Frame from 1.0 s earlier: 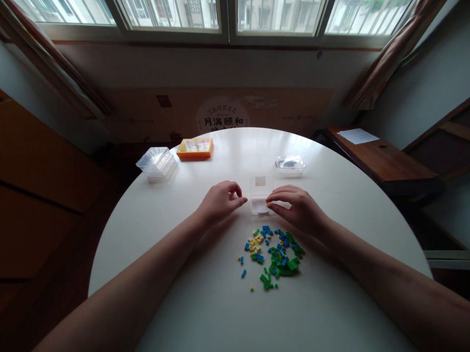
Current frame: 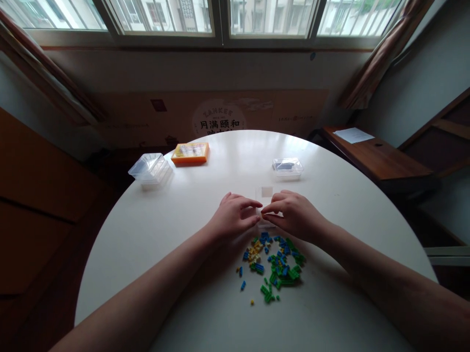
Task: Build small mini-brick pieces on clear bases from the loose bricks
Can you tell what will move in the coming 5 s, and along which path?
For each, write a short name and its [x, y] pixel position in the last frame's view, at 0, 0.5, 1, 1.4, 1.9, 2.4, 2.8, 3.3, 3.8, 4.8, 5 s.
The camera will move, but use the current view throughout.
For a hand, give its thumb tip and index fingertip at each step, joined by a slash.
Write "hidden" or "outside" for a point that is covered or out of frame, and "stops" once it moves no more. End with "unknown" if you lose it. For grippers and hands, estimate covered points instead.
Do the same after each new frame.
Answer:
small clear plastic box with open hinged lid: [267, 209] [267, 207] [268, 207] [268, 207] [268, 207] [265, 205] [261, 203] [260, 204] [261, 206] [252, 206] [252, 206]
tiny yellow brick: [261, 213] [260, 211] [259, 209] [259, 210] [259, 209] [246, 209] stops
left hand: [259, 218]/[262, 209] [263, 227]/[261, 209] [263, 227]/[256, 206] [262, 227]/[256, 207] [263, 227]/[256, 207] [259, 224]/[256, 204] [254, 220]/[254, 200] [254, 220]/[254, 199] [254, 220]/[254, 198] [246, 223]/[247, 200] [246, 223]/[247, 200]
right hand: [265, 215]/[262, 216] [271, 219]/[263, 220] [269, 217]/[262, 216] [269, 218]/[262, 219] [269, 218]/[265, 220] [267, 246]/[260, 249] [273, 241]/[261, 243] [272, 245]/[259, 245] [270, 240]/[262, 243] [271, 252]/[265, 260] [273, 254]/[275, 262]

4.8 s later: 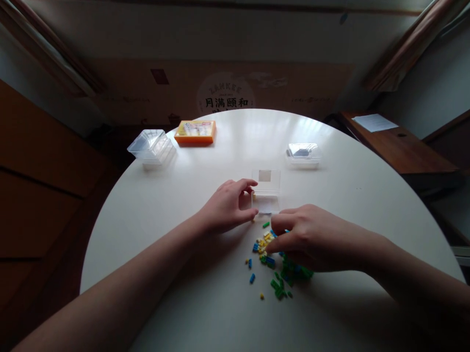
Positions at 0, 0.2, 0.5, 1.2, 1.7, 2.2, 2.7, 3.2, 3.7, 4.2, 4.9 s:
small clear plastic box with open hinged lid: [265, 195] [265, 195] [266, 195] [272, 203] [268, 199] [265, 202] [273, 207] stops
tiny yellow brick: [254, 198] [254, 198] [254, 198] [260, 204] [257, 202] [254, 205] [261, 210] stops
left hand: [256, 212]/[258, 187] [256, 212]/[258, 188] [256, 213]/[258, 188] [264, 224]/[265, 198] [260, 218]/[260, 192] [257, 220]/[257, 196] [266, 229]/[266, 201] stops
right hand: [284, 246]/[276, 254] [286, 249]/[287, 257] [277, 252]/[274, 255] [288, 248]/[297, 253] [292, 247]/[300, 253] [295, 246]/[303, 253] [298, 245]/[306, 252] [280, 215]/[287, 221] [285, 220]/[283, 225] [287, 220]/[273, 223] [283, 218]/[266, 219]

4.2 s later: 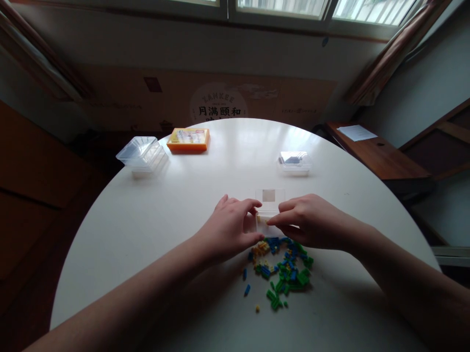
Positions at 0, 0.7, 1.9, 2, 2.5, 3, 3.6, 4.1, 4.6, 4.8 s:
right hand: [282, 227]/[268, 231] [278, 226]/[261, 227] [275, 225]/[264, 229] [275, 225]/[265, 229] [275, 224]/[267, 229] [275, 227]/[269, 231] [276, 227]/[262, 228] [279, 222]/[264, 223] [290, 246]/[296, 255] [287, 248]/[290, 256]

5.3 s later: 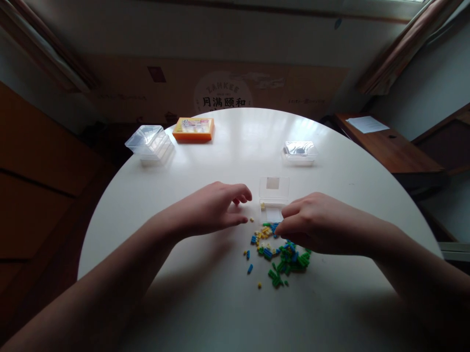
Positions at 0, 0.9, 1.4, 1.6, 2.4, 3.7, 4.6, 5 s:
tiny yellow brick: [252, 220] [251, 217] [259, 200] [264, 200] [270, 201] [268, 205] [265, 204] [265, 203]
left hand: [247, 221]/[251, 205] [247, 218]/[251, 224] [259, 202]/[258, 204] [266, 203]/[264, 205] [270, 203]/[266, 205] [265, 222]/[261, 218] [262, 213]/[251, 208] [261, 213]/[251, 208]
right hand: [288, 234]/[295, 243] [287, 210]/[280, 213] [283, 202]/[276, 202] [277, 203]/[271, 202] [276, 203]/[272, 204] [276, 206]/[272, 209] [277, 209]/[266, 210] [277, 209]/[265, 209]

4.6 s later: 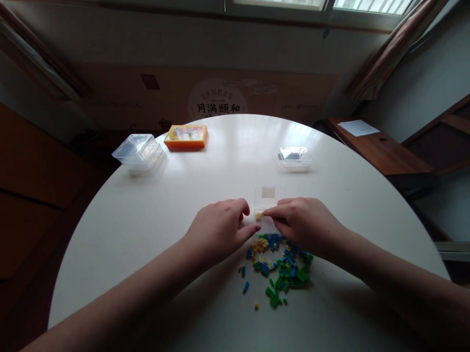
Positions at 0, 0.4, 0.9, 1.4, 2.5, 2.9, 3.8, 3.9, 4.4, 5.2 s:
left hand: [258, 225]/[247, 219] [257, 226]/[246, 220] [256, 226]/[246, 220] [257, 226]/[248, 218] [258, 226]/[248, 218] [257, 226]/[248, 217] [244, 239]/[250, 246] [244, 243]/[253, 253] [247, 254]/[258, 266] [244, 251]/[250, 253]
right hand: [274, 219]/[262, 221] [274, 220]/[261, 220] [272, 221]/[261, 223] [274, 219]/[266, 224] [271, 223]/[257, 223] [275, 218]/[263, 221] [276, 247]/[274, 254] [275, 247]/[271, 254] [285, 251]/[279, 264] [273, 248]/[274, 254]

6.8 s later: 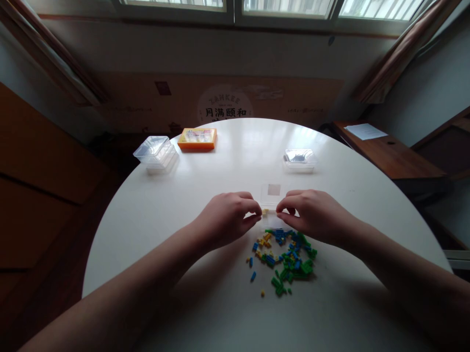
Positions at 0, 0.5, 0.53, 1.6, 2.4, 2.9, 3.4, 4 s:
tiny yellow brick: [277, 213] [270, 213] [270, 214] [272, 211] [267, 211] stops
left hand: [259, 217]/[260, 219] [264, 223]/[264, 211] [264, 223]/[265, 211] [265, 225]/[267, 204] [264, 224]/[266, 204] [265, 224]/[267, 204] [264, 224]/[266, 205] [265, 224]/[262, 215]
right hand: [282, 216]/[280, 218] [276, 215]/[272, 216] [277, 215]/[272, 216] [279, 214]/[275, 218] [274, 213]/[269, 214] [276, 217]/[270, 221] [278, 215]/[270, 217] [283, 232]/[277, 238]

